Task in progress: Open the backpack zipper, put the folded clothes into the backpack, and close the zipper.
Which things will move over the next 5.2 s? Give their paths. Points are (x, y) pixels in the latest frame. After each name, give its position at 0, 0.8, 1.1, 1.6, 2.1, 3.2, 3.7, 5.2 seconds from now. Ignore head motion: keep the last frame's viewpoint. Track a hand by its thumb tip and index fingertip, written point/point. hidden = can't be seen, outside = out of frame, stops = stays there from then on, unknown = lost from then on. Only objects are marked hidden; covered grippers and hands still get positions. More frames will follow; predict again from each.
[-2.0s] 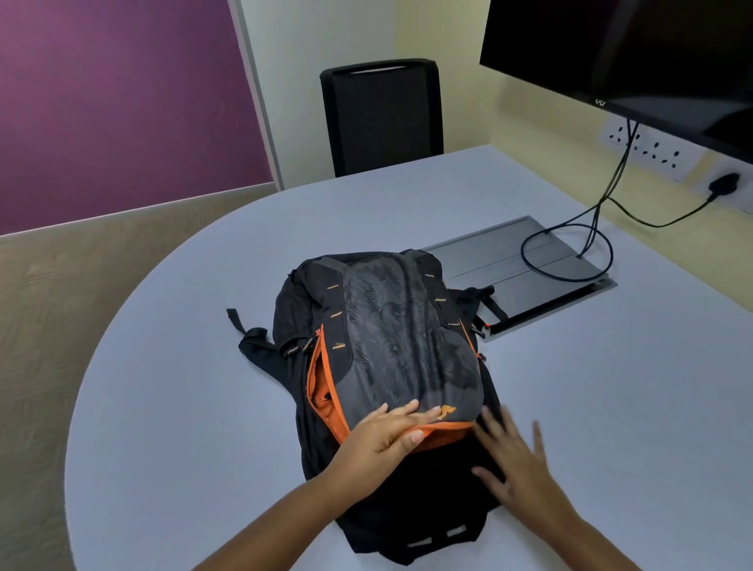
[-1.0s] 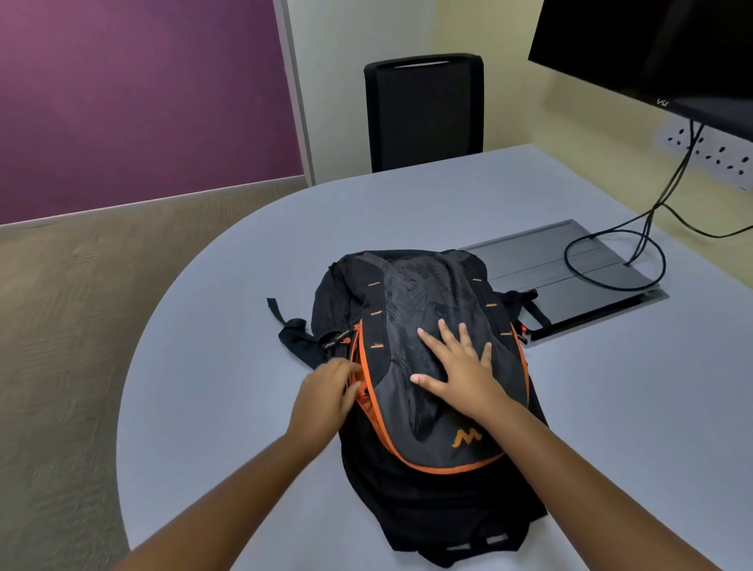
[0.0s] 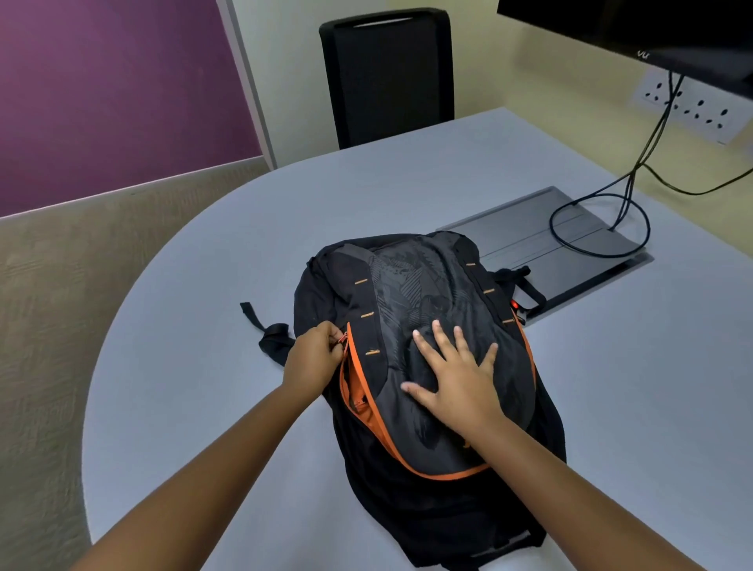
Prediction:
black and grey backpack with orange trim: (426, 383) (432, 380) (432, 380) (432, 387) (441, 393) (439, 391) (446, 406) (452, 414)
left hand: (337, 340)/(339, 340) (331, 330)/(331, 347) (352, 317)/(340, 329) (368, 322)/(345, 343) (369, 336)/(351, 345) (394, 448)/(390, 474) (392, 430)/(389, 448) (435, 551)/(452, 541)
right hand: (402, 377)/(413, 327) (343, 370)/(336, 356) (342, 370)/(336, 358) (349, 364)/(340, 362) (352, 394)/(348, 381) (392, 472)/(406, 474) (413, 506)/(437, 525) (502, 531)/(500, 526)

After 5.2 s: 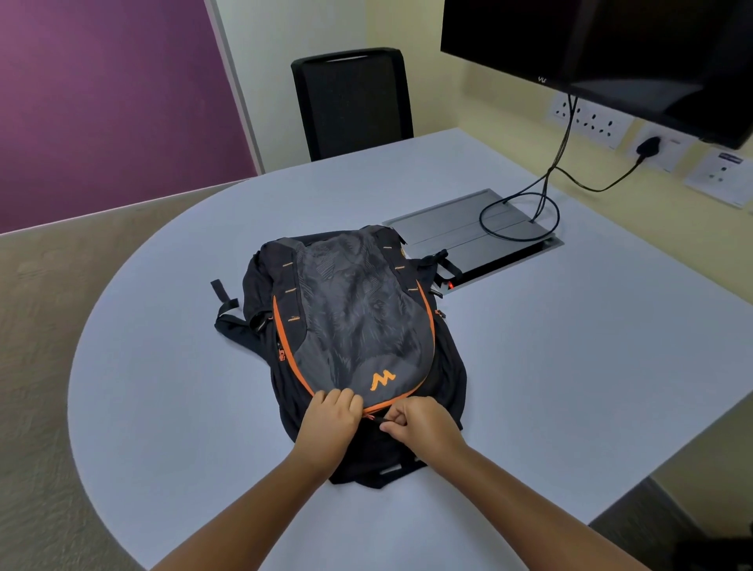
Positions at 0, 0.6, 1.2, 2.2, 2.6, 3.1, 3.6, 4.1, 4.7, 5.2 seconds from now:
black and grey backpack with orange trim: (355, 341) (353, 346) (354, 342) (356, 346) (355, 351) (355, 353) (353, 347) (351, 344) (414, 294) (589, 310)
left hand: (337, 446)/(346, 432) (337, 451)/(344, 430) (387, 427)/(404, 407) (382, 437)/(398, 420) (383, 451)/(394, 434) (385, 464)/(397, 440) (319, 347)/(290, 338) (278, 318)/(286, 347) (359, 233)/(353, 246) (550, 238)/(541, 246)
right hand: (380, 419)/(385, 421) (452, 383)/(453, 384) (448, 365)/(445, 363) (440, 311)/(438, 314) (420, 270)/(419, 271) (450, 302)/(452, 301) (438, 302)/(437, 316) (397, 297)/(401, 314) (499, 271)/(504, 270) (686, 311)/(688, 314)

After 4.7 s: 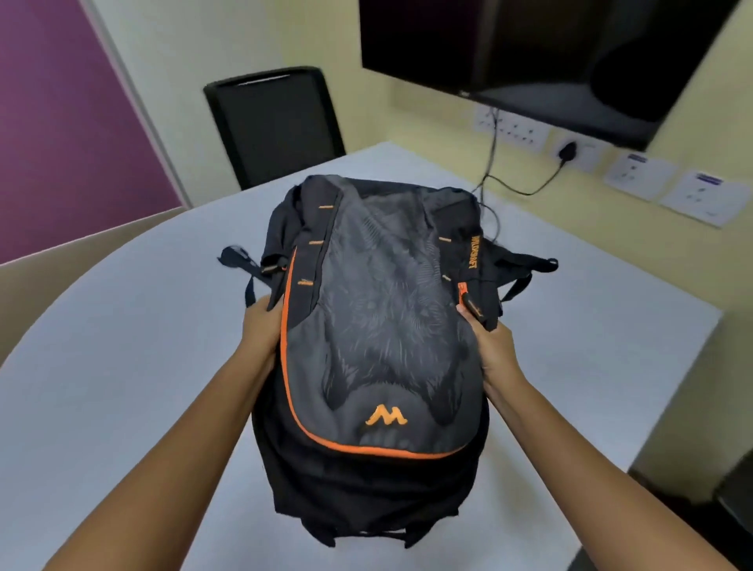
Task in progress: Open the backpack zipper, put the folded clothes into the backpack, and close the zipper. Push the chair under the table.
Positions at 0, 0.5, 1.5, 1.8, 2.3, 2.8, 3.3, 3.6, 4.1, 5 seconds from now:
black and grey backpack with orange trim: (376, 347) (546, 325) (606, 315) stops
black mesh office chair: (712, 524) (712, 524) (712, 524) (712, 524) (712, 524) (712, 524) (712, 524) (712, 524) (712, 524) outside
left hand: (305, 283)/(300, 297) (498, 254)/(491, 263) (548, 251)/(522, 222) (509, 237)/(480, 195) (306, 271)/(165, 134) unknown
right hand: (460, 305)/(463, 300) (632, 312)/(633, 315) (636, 280)/(675, 257) (581, 248)/(618, 211) (526, 234)/(593, 96) unknown

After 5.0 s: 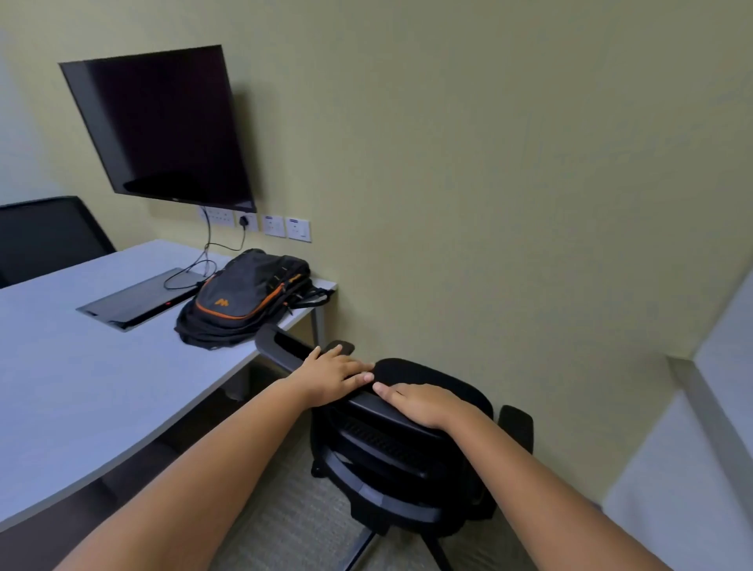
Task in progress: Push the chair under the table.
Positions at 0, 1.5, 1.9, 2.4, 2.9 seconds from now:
black mesh office chair: (400, 447) (368, 485) (323, 469) (290, 452) (261, 431)
left hand: (375, 377)/(374, 368) (424, 421)/(378, 435) (346, 398)/(322, 386) (305, 363)/(285, 355) (263, 332)/(244, 330)
right hand: (376, 383)/(387, 391) (447, 396)/(424, 392) (375, 391)/(345, 377) (325, 350)/(303, 347) (282, 316)/(273, 319)

